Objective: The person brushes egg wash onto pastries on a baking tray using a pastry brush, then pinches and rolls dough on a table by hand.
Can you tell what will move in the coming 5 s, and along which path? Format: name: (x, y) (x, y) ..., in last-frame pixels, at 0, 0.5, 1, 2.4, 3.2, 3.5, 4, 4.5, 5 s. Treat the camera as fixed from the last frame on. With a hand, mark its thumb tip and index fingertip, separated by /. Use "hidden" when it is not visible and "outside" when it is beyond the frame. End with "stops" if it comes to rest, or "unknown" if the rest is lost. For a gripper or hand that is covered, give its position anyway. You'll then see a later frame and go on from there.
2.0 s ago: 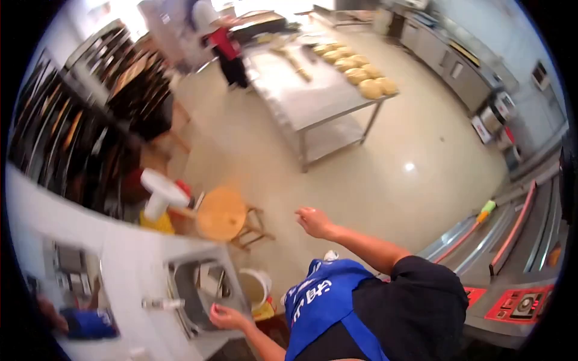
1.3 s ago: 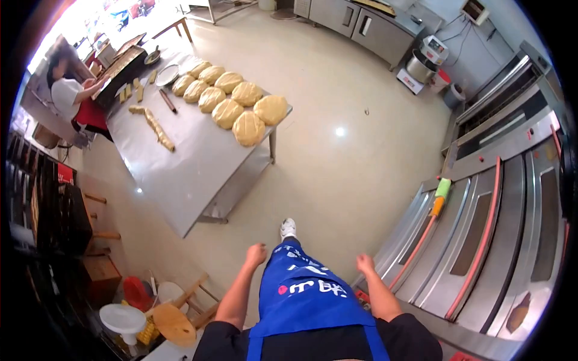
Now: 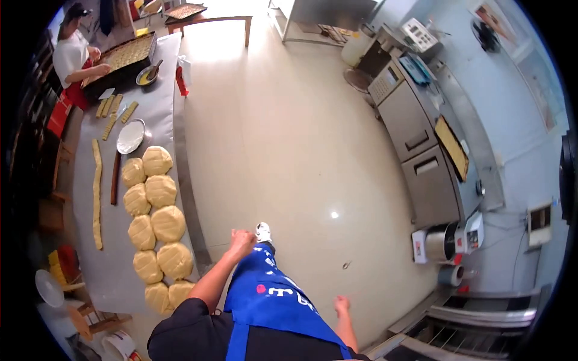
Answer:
metal bowl of egg wash: (147, 76) (147, 76) (147, 76) (161, 58) (293, 31) (355, 49) (422, 80) (442, 97) (449, 99)
wooden-handled pastry brush: (154, 70) (154, 70) (154, 70) (169, 57) (297, 38) (357, 57) (428, 76) (453, 95) (462, 102)
left hand: (258, 239)/(257, 236) (250, 158)/(249, 158) (209, 93)/(210, 95) (157, 63)/(156, 65) (282, 27)/(280, 26) (345, 40)/(343, 40) (415, 74)/(413, 73) (438, 90)/(436, 90) (444, 95)/(443, 95)
right hand: (338, 297)/(338, 296) (327, 222)/(328, 224) (315, 114)/(314, 116) (291, 84)/(290, 85) (333, 115)/(331, 117) (377, 61)/(379, 65) (432, 78)/(434, 82) (455, 95)/(455, 96) (464, 104)/(463, 105)

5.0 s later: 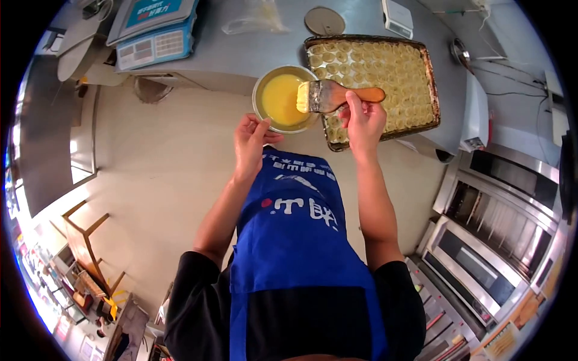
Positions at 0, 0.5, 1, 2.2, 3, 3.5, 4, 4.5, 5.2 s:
metal bowl of egg wash: (286, 99) (300, 74) (317, 77) (328, 79) (325, 76) (322, 77) (320, 81) (283, 90) (261, 89)
wooden-handled pastry brush: (338, 96) (354, 70) (379, 76) (379, 103) (390, 82) (382, 92) (391, 101) (352, 109) (363, 42)
left hand: (266, 120)/(264, 121) (278, 91)/(275, 93) (295, 93)/(292, 95) (306, 92)/(303, 94) (303, 91)/(300, 91) (300, 91)/(297, 93) (298, 99)/(295, 100) (267, 114)/(264, 115) (249, 115)/(247, 117)
right hand: (349, 92)/(346, 96) (358, 66)/(361, 65) (383, 72)/(384, 70) (396, 115)/(381, 107) (399, 79)/(395, 77) (396, 87)/(393, 90) (402, 100)/(402, 103) (350, 108)/(349, 107) (365, 34)/(366, 38)

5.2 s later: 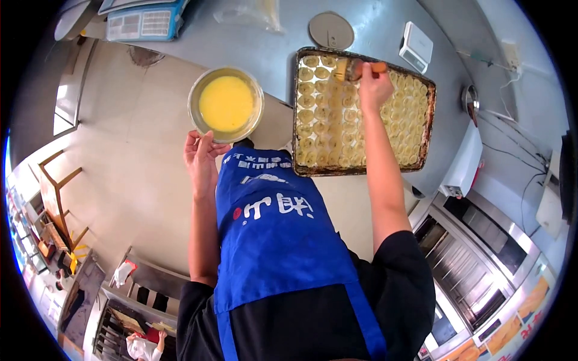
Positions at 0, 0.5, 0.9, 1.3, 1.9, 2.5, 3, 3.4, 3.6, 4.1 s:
metal bowl of egg wash: (226, 105) (228, 100) (225, 104) (229, 104) (251, 115) (245, 120) (241, 121) (241, 121) (244, 121) (256, 118)
wooden-handled pastry brush: (359, 69) (326, 69) (402, 86) (358, 72) (435, 96) (378, 87) (431, 96) (327, 88) (370, 89) (349, 97)
left hand: (207, 133)/(205, 133) (211, 128)/(208, 129) (208, 132)/(205, 132) (212, 133)/(208, 133) (244, 148)/(240, 149) (238, 152)/(232, 155) (232, 152)/(227, 153) (229, 151)/(225, 152) (230, 151)/(226, 152) (239, 145)/(236, 147)
right hand: (363, 62)/(364, 66) (335, 63)/(337, 67) (397, 77)/(400, 78) (366, 70)/(364, 73) (442, 93)/(441, 96) (384, 85)/(381, 86) (428, 94)/(432, 95) (331, 88)/(332, 84) (374, 86)/(375, 89) (372, 93)/(370, 90)

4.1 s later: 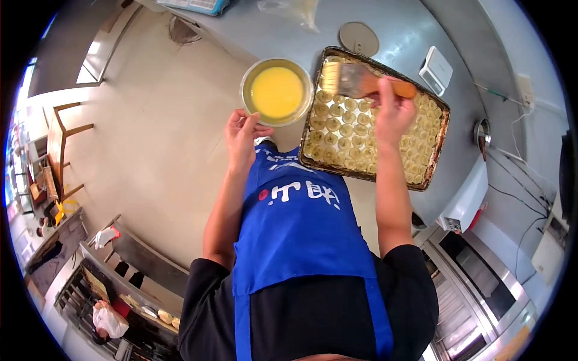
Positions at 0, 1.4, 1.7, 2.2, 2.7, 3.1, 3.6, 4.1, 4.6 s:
metal bowl of egg wash: (276, 92) (300, 105) (300, 102) (287, 96) (271, 93) (264, 92) (272, 94) (276, 94) (282, 94)
wooden-handled pastry brush: (364, 83) (437, 134) (403, 117) (441, 139) (393, 126) (404, 137) (388, 93) (352, 86) (359, 93)
left hand: (254, 113)/(251, 114) (281, 126)/(274, 125) (283, 125)/(278, 125) (270, 121)/(265, 122) (253, 118)/(247, 118) (247, 117)/(241, 117) (252, 115)/(247, 116) (255, 114)/(250, 114) (259, 113)/(257, 114)
right hand: (385, 81)/(384, 80) (434, 123)/(432, 126) (410, 115)/(407, 118) (441, 140)/(443, 138) (401, 125)/(397, 127) (406, 136)/(409, 135) (385, 96)/(386, 94) (349, 87)/(352, 85) (373, 87)/(370, 87)

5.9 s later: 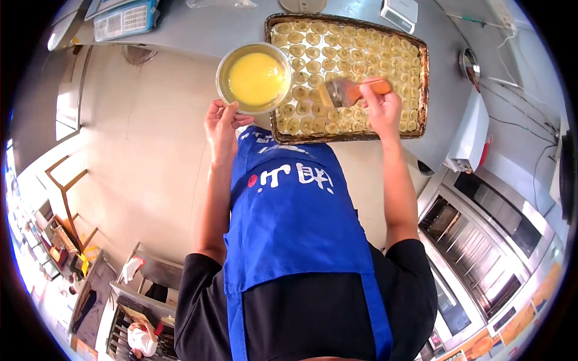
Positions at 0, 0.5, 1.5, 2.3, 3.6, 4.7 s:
metal bowl of egg wash: (254, 79) (239, 82) (242, 68) (245, 71) (280, 74) (332, 83)
wooden-handled pastry brush: (352, 91) (317, 76) (329, 122) (406, 95) (362, 66) (390, 107)
left hand: (234, 103)/(230, 103) (220, 107)/(218, 109) (222, 93)/(216, 94) (225, 98)/(221, 98) (255, 95)/(251, 96) (307, 95)/(303, 95)
right hand: (361, 87)/(361, 83) (322, 87)/(317, 82) (344, 119)/(346, 119) (404, 92)/(406, 91) (379, 63)/(378, 60) (409, 106)/(411, 104)

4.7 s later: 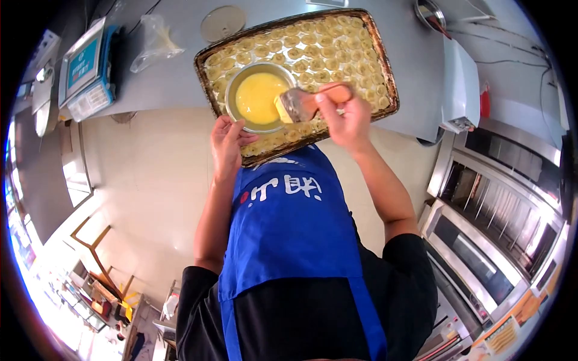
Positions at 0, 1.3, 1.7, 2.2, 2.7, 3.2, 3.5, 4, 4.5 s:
metal bowl of egg wash: (261, 97) (250, 97) (244, 96) (244, 97) (243, 96) (243, 95) (239, 102) (237, 107) (233, 105)
wooden-handled pastry brush: (311, 102) (368, 86) (389, 94) (391, 98) (362, 105) (394, 85) (383, 53) (372, 44) (381, 65)
left hand: (240, 120)/(238, 121) (234, 123)/(230, 125) (228, 122)/(224, 124) (228, 124)/(223, 124) (226, 124)/(222, 124) (230, 124)/(225, 125) (231, 131)/(226, 133) (229, 136)/(225, 138) (226, 135)/(222, 138)
right hand: (332, 91)/(336, 87) (366, 88)/(368, 85) (384, 97)/(386, 93) (383, 101)/(385, 98) (365, 104)/(366, 102) (400, 84)/(397, 80) (388, 51)/(384, 47) (381, 50)/(377, 43) (386, 63)/(381, 59)

